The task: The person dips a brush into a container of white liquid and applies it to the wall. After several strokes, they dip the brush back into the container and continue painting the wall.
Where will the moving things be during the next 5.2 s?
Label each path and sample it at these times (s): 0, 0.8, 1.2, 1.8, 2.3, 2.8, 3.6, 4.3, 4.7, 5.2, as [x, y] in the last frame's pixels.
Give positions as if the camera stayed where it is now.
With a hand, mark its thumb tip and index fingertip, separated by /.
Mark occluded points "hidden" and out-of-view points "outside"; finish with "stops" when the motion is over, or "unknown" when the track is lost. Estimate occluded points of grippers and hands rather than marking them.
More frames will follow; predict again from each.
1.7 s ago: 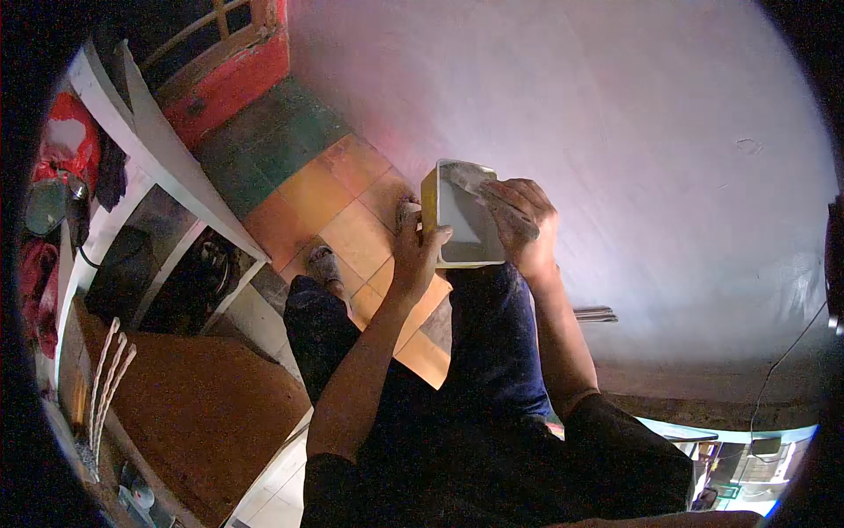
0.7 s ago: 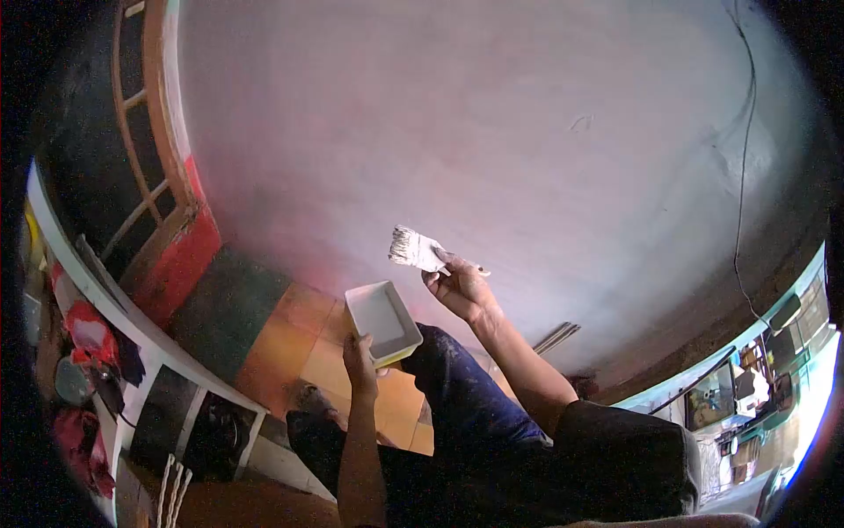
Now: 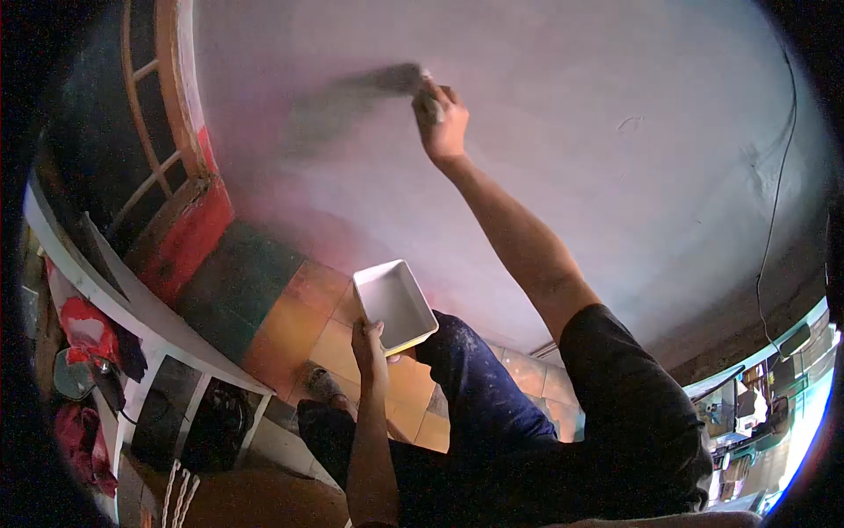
yellow square paint container: [394, 308] [378, 303] [367, 300] [371, 305] [364, 301] [361, 307] stops
paint brush: [429, 92] [501, 154] [401, 104] [614, 184] [353, 82] [624, 167] [355, 58] [668, 146] [408, 40] [625, 85]
left hand: [376, 324]/[375, 317] [360, 321]/[360, 311] [351, 321]/[351, 315] [354, 324]/[355, 314] [349, 322]/[348, 316] [347, 328]/[349, 319] [343, 322]/[342, 314] stops
right hand: [423, 103]/[426, 80] [491, 157]/[499, 137] [399, 114]/[394, 92] [610, 184]/[620, 171] [356, 89]/[351, 76] [620, 171]/[627, 157] [359, 69]/[354, 53] [659, 141]/[666, 131] [402, 54]/[402, 38] [619, 90]/[622, 75]

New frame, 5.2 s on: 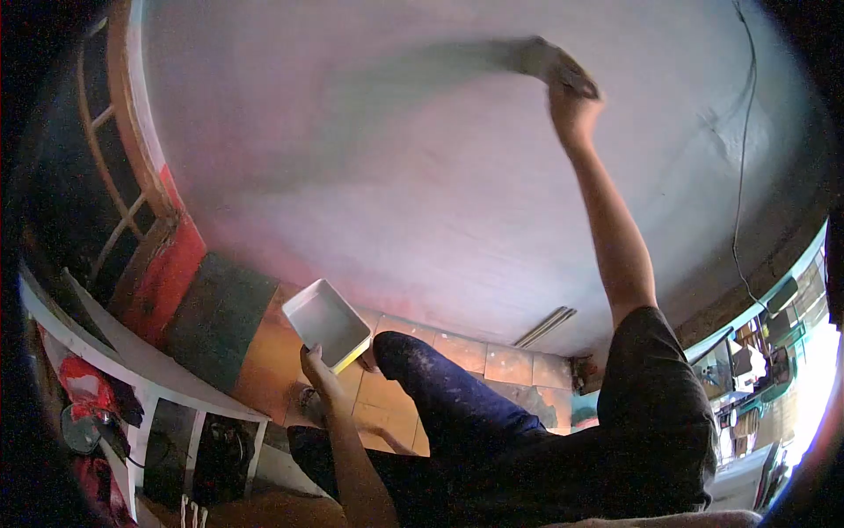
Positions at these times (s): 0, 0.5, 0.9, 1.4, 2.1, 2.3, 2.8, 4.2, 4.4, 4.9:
yellow square paint container: [327, 326] [330, 326] [324, 324] [328, 328] [306, 331] [292, 334] [272, 344] [290, 336] stops
paint brush: [561, 69] [540, 51] [319, 28] [635, 114] [293, 89] [359, 108] [571, 190] [535, 94] [389, 26] [578, 51]
left hand: [315, 347]/[315, 338] [317, 349]/[318, 339] [314, 348]/[311, 337] [315, 348]/[316, 339] [296, 358]/[296, 350] [289, 362]/[286, 355] [270, 374]/[271, 361] [282, 363]/[284, 351] stops
right hand: [555, 75]/[556, 59] [525, 52]/[533, 39] [318, 40]/[318, 28] [620, 107]/[625, 95] [298, 98]/[295, 85] [364, 118]/[355, 104] [565, 186]/[569, 176] [522, 97]/[528, 80] [389, 37]/[388, 22] [571, 50]/[571, 38]

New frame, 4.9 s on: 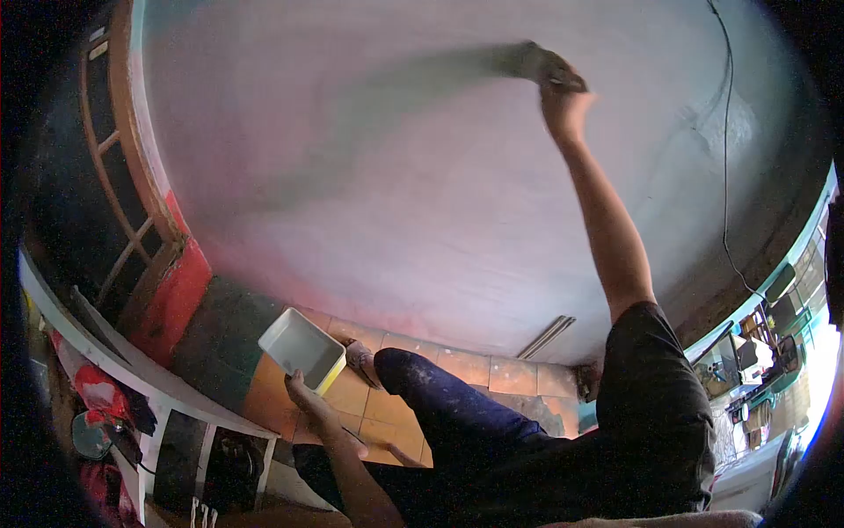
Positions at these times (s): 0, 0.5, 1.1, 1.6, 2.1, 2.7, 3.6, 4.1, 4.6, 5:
yellow square paint container: [302, 351] [302, 353] [316, 349] [322, 352] [315, 347] [316, 353] [321, 351] [316, 374] [338, 409] [380, 418]
paint brush: [551, 69] [468, 34] [534, 42] [569, 42] [606, 75] [641, 113] [567, 105] [555, 145] [480, 218] [597, 209]
left hand: [294, 373]/[297, 365] [296, 376]/[299, 369] [306, 369]/[309, 361] [311, 372]/[314, 365] [310, 374]/[306, 364] [310, 373]/[309, 366] [312, 372]/[312, 364] [306, 403]/[306, 389] [330, 441]/[332, 424] [367, 451]/[369, 433]
right hand: [544, 69]/[544, 57] [448, 40]/[457, 26] [528, 42]/[528, 29] [554, 41]/[560, 34] [351, 16]/[346, 9] [631, 108]/[630, 102] [563, 106]/[562, 93] [547, 151]/[547, 142] [481, 231]/[476, 216] [588, 214]/[593, 199]

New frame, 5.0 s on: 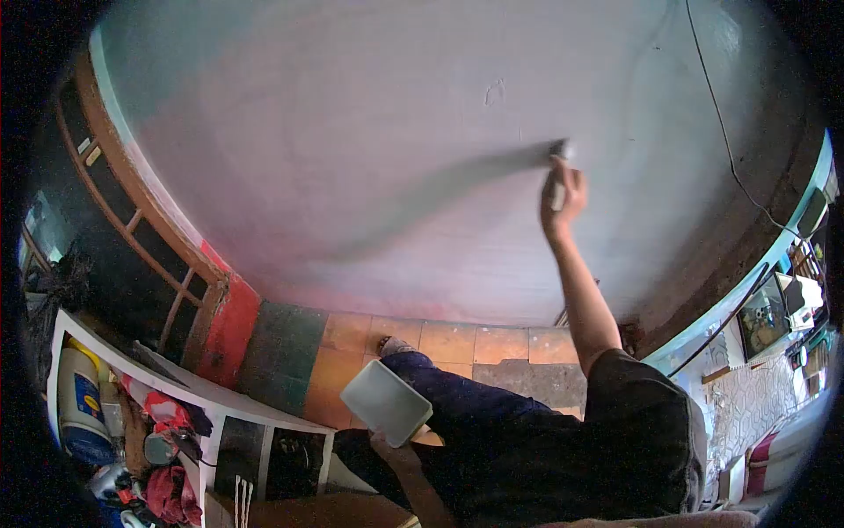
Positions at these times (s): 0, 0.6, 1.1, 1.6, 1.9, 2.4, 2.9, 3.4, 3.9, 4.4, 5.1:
yellow square paint container: [386, 403] [411, 401] [422, 398] [430, 389] [437, 370] [457, 368] [451, 372] [460, 371] stops
paint brush: [561, 170] [478, 200] [461, 227] [530, 279] [528, 282] [475, 335] [455, 358] [467, 333] [451, 352] [459, 346] [459, 350]
left hand: [373, 432]/[380, 417] [410, 426]/[409, 414] [416, 426]/[416, 410] [416, 410]/[420, 398] [427, 392]/[425, 382] [446, 391]/[441, 379] [451, 392]/[438, 379] [453, 391]/[441, 376] [454, 390]/[441, 375] stops
right hand: [553, 177]/[553, 160] [483, 215]/[475, 204] [464, 235]/[460, 226] [530, 278]/[533, 264] [528, 279]/[529, 281] [466, 342]/[465, 330] [446, 369]/[447, 355] [465, 341]/[464, 325] [457, 356]/[446, 348] [462, 351]/[453, 343] [453, 358]/[461, 346]

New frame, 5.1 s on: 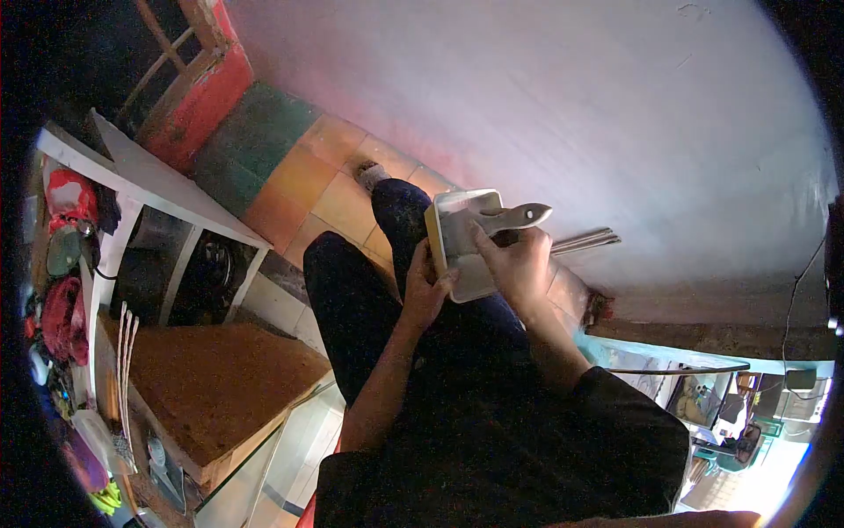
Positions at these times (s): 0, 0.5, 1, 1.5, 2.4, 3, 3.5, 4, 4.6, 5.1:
paint brush: [491, 222] [515, 216] [499, 221] [499, 220] [491, 237] [496, 234] [503, 238] [538, 216] [542, 222] [551, 226]
right hand: [480, 229]/[494, 218] [515, 212]/[519, 204] [497, 220]/[500, 214] [494, 220]/[496, 213] [498, 255]/[489, 231] [503, 260]/[492, 227] [507, 256]/[499, 227] [541, 212]/[545, 207] [540, 217]/[544, 212] [549, 220]/[553, 217]

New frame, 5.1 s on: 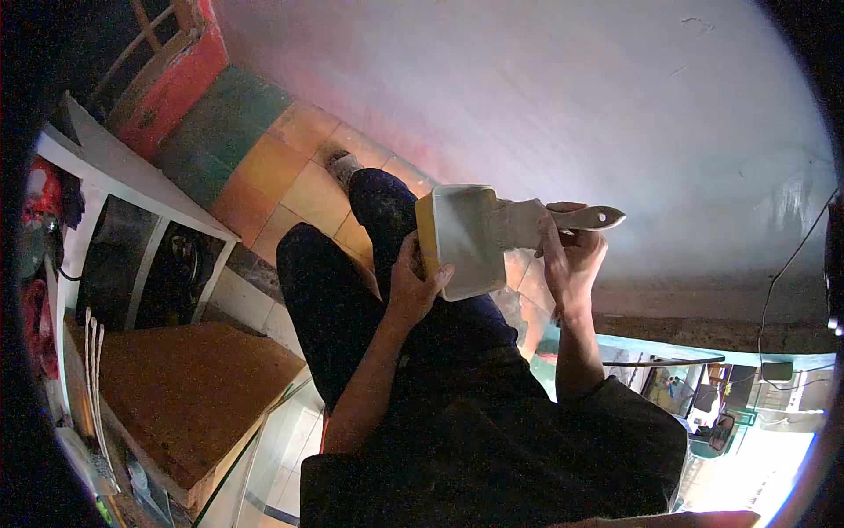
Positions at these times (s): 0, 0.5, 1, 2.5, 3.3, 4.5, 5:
paint brush: [547, 222] [539, 237] [568, 245] [569, 251] [564, 241] [577, 243] [558, 253]
right hand: [546, 216]/[549, 213] [541, 230]/[542, 224] [574, 239]/[578, 231] [574, 251]/[578, 240] [570, 241]/[573, 228] [583, 248]/[587, 235] [566, 257]/[570, 241]

